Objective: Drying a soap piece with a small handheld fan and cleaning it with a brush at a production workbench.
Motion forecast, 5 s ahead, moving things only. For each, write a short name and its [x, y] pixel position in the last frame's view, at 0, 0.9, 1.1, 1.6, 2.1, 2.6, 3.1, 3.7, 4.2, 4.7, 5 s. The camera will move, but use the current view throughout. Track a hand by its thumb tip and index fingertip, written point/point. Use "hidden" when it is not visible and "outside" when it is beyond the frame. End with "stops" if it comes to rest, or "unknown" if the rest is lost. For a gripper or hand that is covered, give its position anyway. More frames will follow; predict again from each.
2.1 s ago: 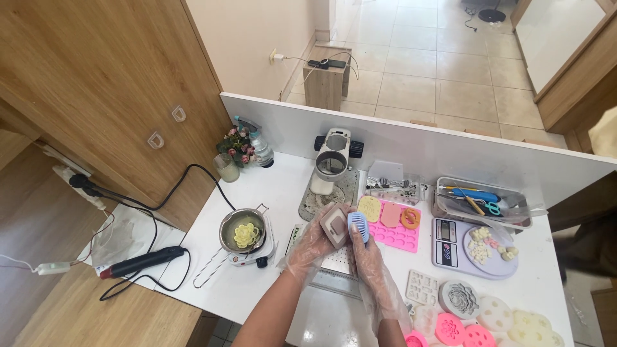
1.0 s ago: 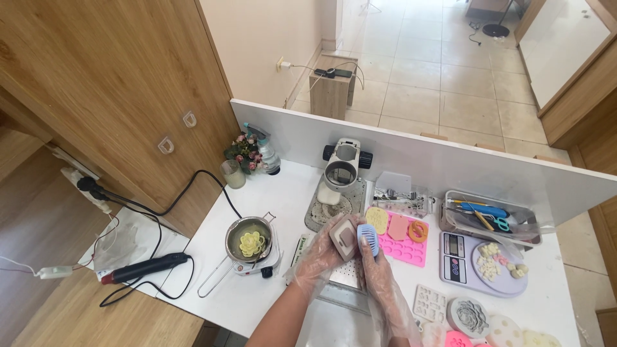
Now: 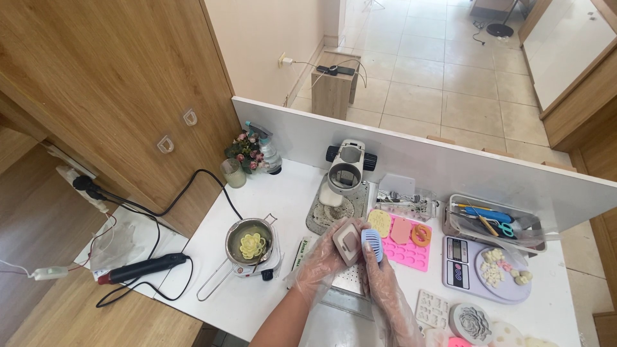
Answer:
right hand: [369, 245]/[367, 250] [368, 245]/[364, 253] [367, 245]/[363, 252] [367, 246]/[367, 249] [365, 248]/[364, 249] [364, 249]/[362, 252] [364, 249]/[363, 250] [365, 249]/[362, 254] stops

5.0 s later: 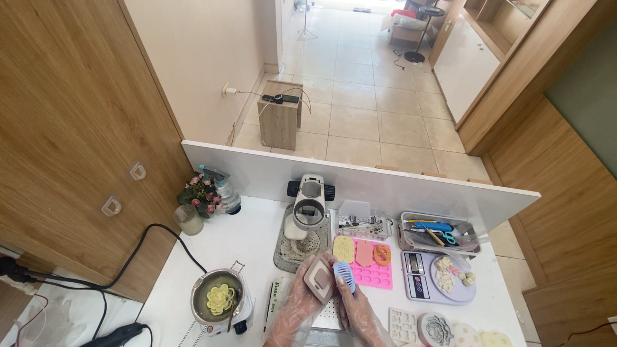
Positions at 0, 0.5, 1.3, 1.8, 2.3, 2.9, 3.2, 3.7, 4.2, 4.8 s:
small blue handheld fan: [344, 277] [345, 277] [346, 276] [345, 276] [345, 277] [346, 276] [346, 277] [366, 275] [348, 286] [345, 290]
right hand: [342, 280]/[337, 287] [341, 281]/[337, 288] [342, 280]/[336, 287] [341, 280]/[335, 287] [342, 280]/[336, 289] [343, 280]/[339, 285] [341, 279]/[336, 283] [372, 275]/[357, 302] [340, 297]/[354, 271] [336, 305]/[360, 272]

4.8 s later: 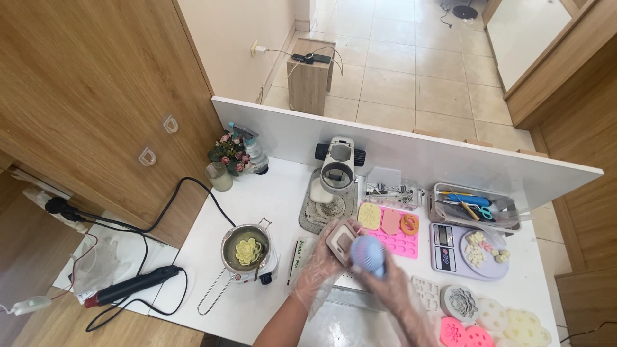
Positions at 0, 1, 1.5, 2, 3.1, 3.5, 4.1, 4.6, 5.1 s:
small blue handheld fan: [367, 254] [372, 243] [375, 245] [365, 251] [383, 250] [356, 253] [365, 243] [378, 243] [351, 258]
beige square mold with soap: [342, 242] [344, 242] [345, 243] [341, 243] [346, 243] [340, 238] [342, 243] [351, 247] [355, 234]
right hand: [357, 267]/[384, 239] [366, 251]/[376, 238] [359, 253]/[378, 241] [353, 260]/[378, 245] [364, 261]/[384, 245] [344, 273]/[369, 237] [358, 252]/[374, 236] [357, 256]/[370, 240] [352, 265]/[362, 240]

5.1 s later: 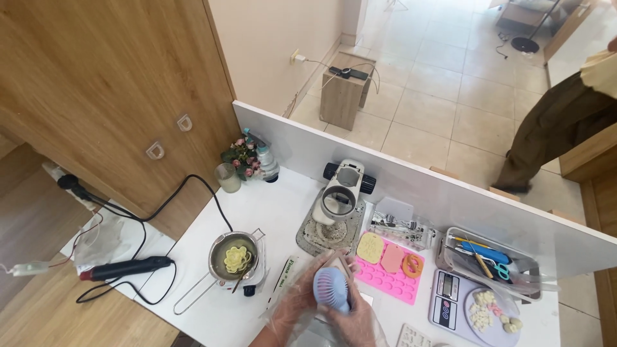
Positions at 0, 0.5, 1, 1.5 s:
small blue handheld fan: [331, 288] [358, 274] [336, 277] [349, 279]
beige square mold with soap: [336, 265] [333, 278] [318, 279] [327, 275]
right hand: [329, 296]/[347, 271] [340, 289]/[348, 271] [331, 286]/[347, 262] [335, 302]/[356, 270]

